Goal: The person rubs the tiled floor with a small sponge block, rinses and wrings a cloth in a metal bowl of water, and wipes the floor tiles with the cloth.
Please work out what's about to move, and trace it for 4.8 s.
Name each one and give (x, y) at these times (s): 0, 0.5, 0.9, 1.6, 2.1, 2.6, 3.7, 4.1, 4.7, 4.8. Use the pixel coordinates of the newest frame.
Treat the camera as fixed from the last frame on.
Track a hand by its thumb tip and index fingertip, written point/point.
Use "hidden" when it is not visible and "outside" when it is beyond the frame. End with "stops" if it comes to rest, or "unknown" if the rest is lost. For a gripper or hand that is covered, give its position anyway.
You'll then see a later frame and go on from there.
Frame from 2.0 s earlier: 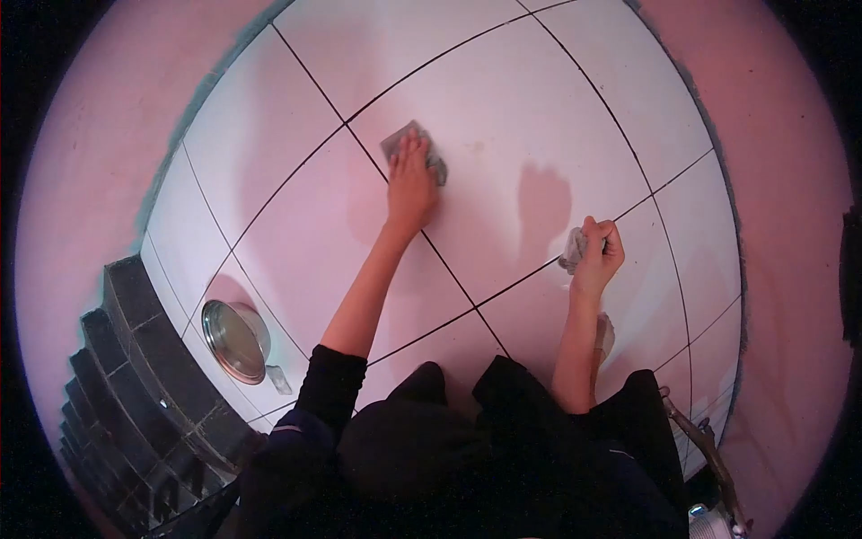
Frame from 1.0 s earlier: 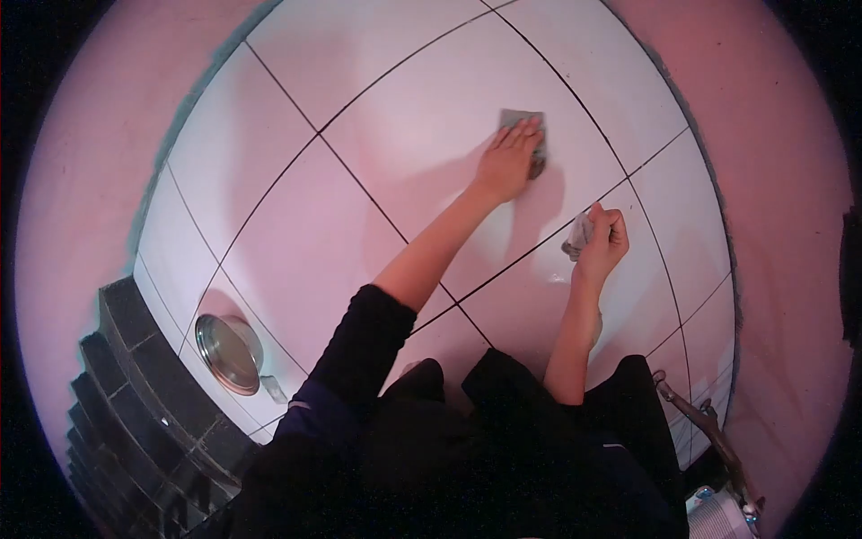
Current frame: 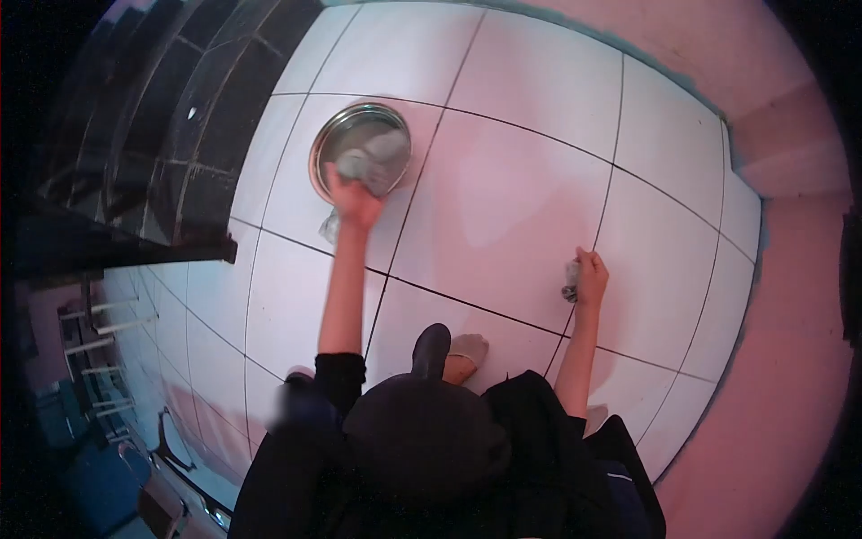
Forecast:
grey wiping cloth: (361, 168) (313, 162) (336, 168) (362, 171) (404, 195) (465, 225) (541, 198) (542, 222) (536, 217) (533, 216)
crumpled grey rag wad: (571, 282) (510, 272) (531, 278) (449, 199) (491, 225) (558, 277) (566, 315) (564, 311) (574, 309) (574, 309)
metal bowl: (361, 152) (364, 154) (375, 151) (394, 147) (440, 168) (506, 205) (535, 229) stops
left hand: (337, 155)/(368, 140) (288, 147)/(304, 141) (312, 145)/(329, 149) (334, 146)/(354, 150) (374, 167)/(395, 169) (440, 192)/(462, 196) (538, 210)/(549, 190) (524, 245)/(548, 231) (527, 239)/(527, 223) (526, 241)/(523, 229)
right hand: (577, 246)/(577, 262) (519, 232)/(522, 247) (534, 242)/(534, 254) (441, 159)/(447, 169) (493, 187)/(494, 195) (557, 242)/(554, 247) (557, 290)/(560, 296) (551, 293)/(560, 294) (579, 284)/(588, 281) (585, 269)/(596, 265)

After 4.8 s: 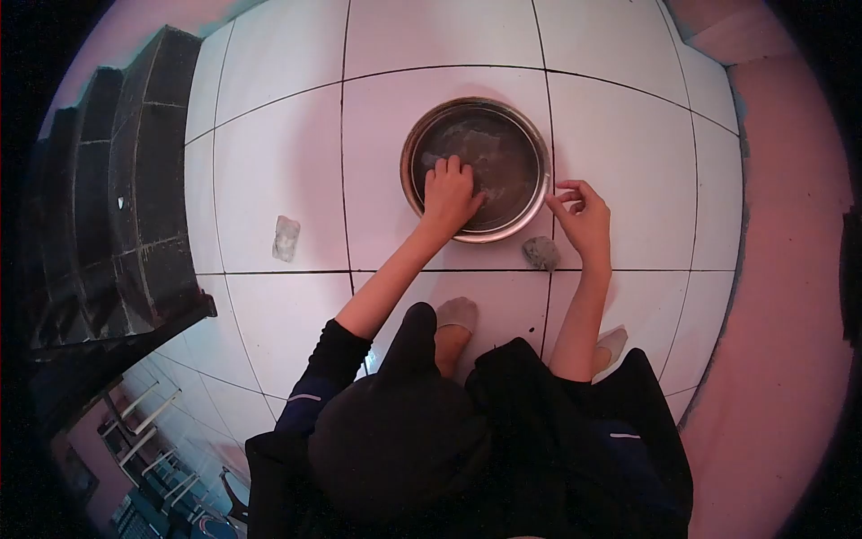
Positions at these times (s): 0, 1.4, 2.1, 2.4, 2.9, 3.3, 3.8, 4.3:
grey wiping cloth: (471, 156) (480, 163) (484, 150) (482, 135) (475, 166) (475, 162) (477, 161) (468, 157)
left hand: (473, 185)/(466, 174) (467, 173)/(465, 152) (427, 155)/(428, 143) (422, 135)/(426, 122) (435, 199)/(446, 191) (456, 209)/(455, 201) (437, 154)/(434, 142) (441, 190)/(441, 181)
right hand: (547, 196)/(559, 186) (497, 154)/(498, 152) (539, 142)/(540, 140) (549, 126)/(548, 123) (497, 197)/(499, 191) (490, 205)/(493, 203) (519, 144)/(521, 140) (494, 182)/(495, 176)

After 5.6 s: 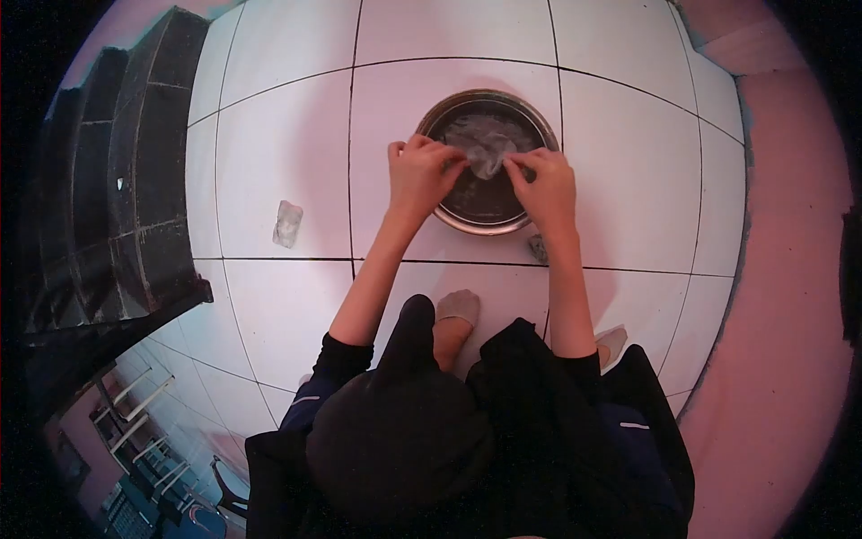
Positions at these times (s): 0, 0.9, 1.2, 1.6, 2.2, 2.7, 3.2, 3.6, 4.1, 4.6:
grey wiping cloth: (485, 144) (495, 158) (486, 147) (483, 158) (490, 150) (490, 152) (483, 149) (488, 160) (493, 155) (503, 141)
left hand: (462, 160)/(458, 153) (445, 135)/(446, 123) (453, 151)/(450, 142) (460, 205)/(457, 199) (428, 136)/(428, 135) (477, 152)/(477, 145) (470, 159)/(486, 154) (462, 143)/(465, 123) (473, 151)/(465, 148) (479, 166)/(483, 147)
right hand: (509, 160)/(511, 156) (541, 152)/(541, 143) (525, 156)/(527, 150) (498, 200)/(502, 198) (545, 145)/(543, 150) (509, 136)/(508, 138) (499, 155)/(504, 129) (511, 160)/(507, 134) (513, 161)/(519, 134) (487, 148)/(500, 128)

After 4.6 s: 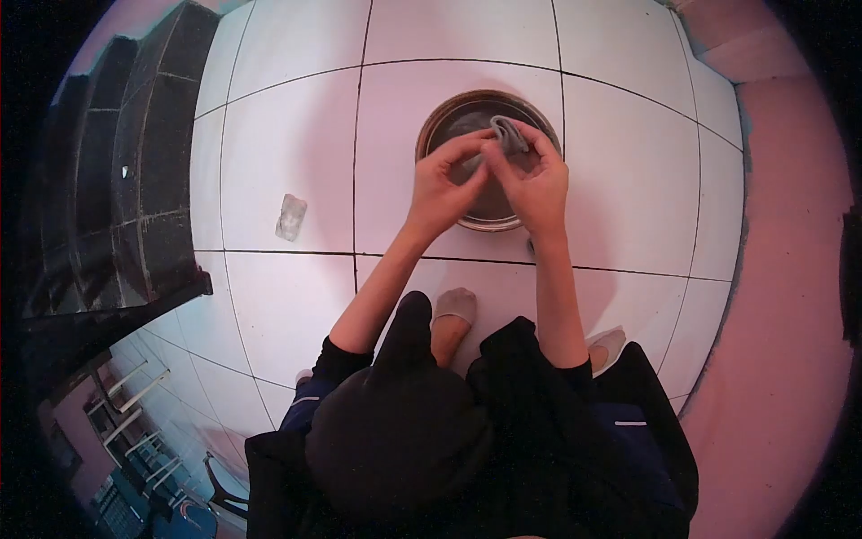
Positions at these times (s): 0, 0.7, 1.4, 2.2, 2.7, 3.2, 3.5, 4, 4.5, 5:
grey wiping cloth: (506, 136) (481, 164) (491, 163) (486, 156) (484, 153) (484, 157) (487, 157) (472, 151) (464, 138) (454, 148)
left hand: (483, 160)/(488, 142) (464, 142)/(481, 146) (493, 181)/(483, 150) (457, 164)/(459, 156) (455, 165)/(459, 158) (463, 169)/(468, 161) (460, 169)/(462, 158) (469, 176)/(453, 143) (439, 155)/(445, 143) (413, 143)/(429, 136)
right hand: (491, 142)/(504, 124) (487, 185)/(483, 174) (486, 132)/(477, 132) (488, 105)/(484, 149) (495, 99)/(492, 143) (500, 108)/(495, 151) (507, 105)/(501, 148) (478, 145)/(479, 113) (463, 155)/(480, 119) (472, 163)/(480, 127)

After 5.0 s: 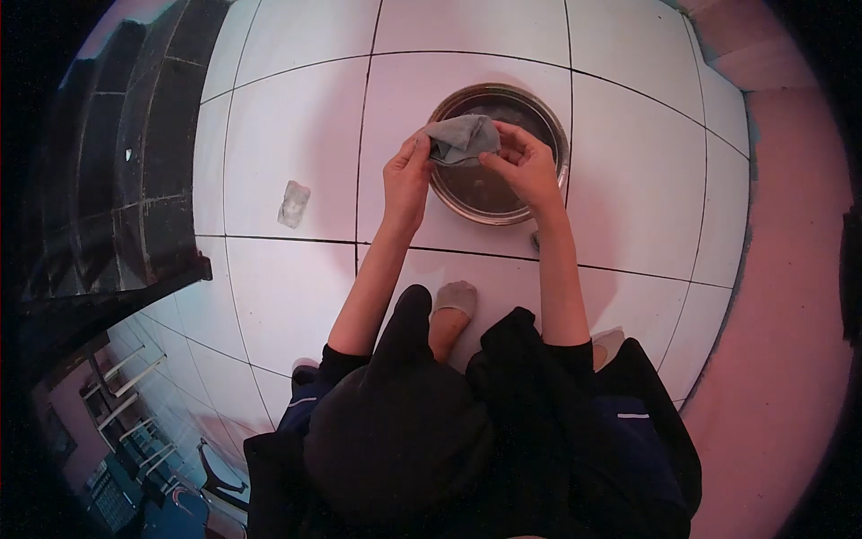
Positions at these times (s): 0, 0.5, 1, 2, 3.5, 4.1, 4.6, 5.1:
grey wiping cloth: (462, 139) (474, 153) (460, 154) (451, 154) (731, 180) (635, 95) (696, 137) (635, 95)
left hand: (420, 132)/(437, 126) (438, 139)/(455, 141) (447, 143)/(449, 133) (450, 151)/(431, 154) (442, 186)/(426, 165) (377, 272)/(358, 251) (419, 231)/(402, 211) (429, 223)/(411, 201)
right hand: (479, 154)/(488, 119) (508, 125)/(506, 117) (471, 149)/(489, 113) (483, 134)/(477, 136) (727, 178)/(732, 183) (625, 97)/(624, 81) (691, 143)/(695, 126) (622, 100)/(626, 83)

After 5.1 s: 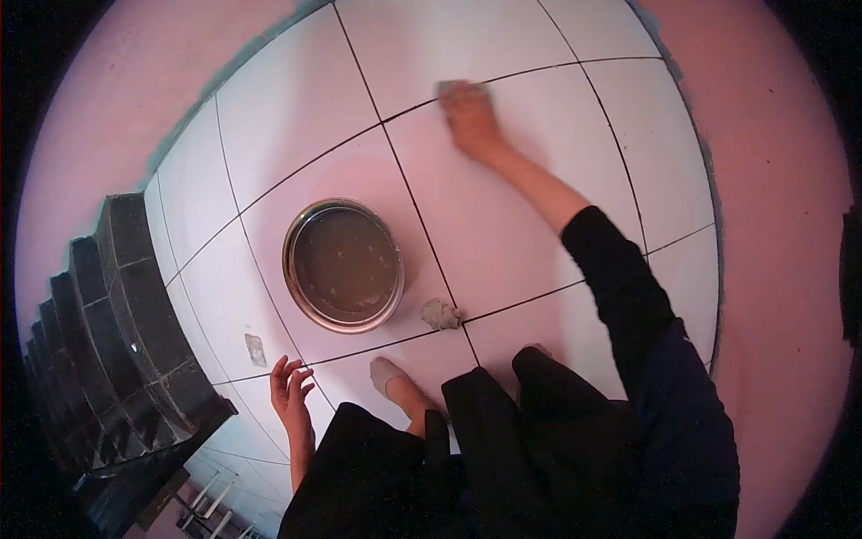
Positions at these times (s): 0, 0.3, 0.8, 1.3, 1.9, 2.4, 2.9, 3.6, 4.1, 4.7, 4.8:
grey wiping cloth: (462, 96) (418, 211) (397, 155) (475, 282) (439, 174) (486, 204) (506, 244) (599, 170) (586, 203) (512, 289) (507, 291)
left hand: (297, 368)/(286, 353) (302, 363)/(290, 347) (297, 376)/(289, 363) (299, 377)/(291, 364) (300, 379)/(292, 366) (299, 374)/(291, 361) (303, 364)/(296, 349) (305, 348)/(296, 330) (317, 346)/(309, 328) stops
right hand: (449, 113)/(444, 90) (423, 233)/(401, 215) (408, 171)/(380, 156) (489, 296)/(461, 288) (448, 191)/(423, 173) (502, 220)/(474, 208) (518, 261)/(491, 246) (598, 187)/(588, 159) (589, 224)/(573, 201) (518, 307)/(504, 285) (517, 308)/(498, 289)

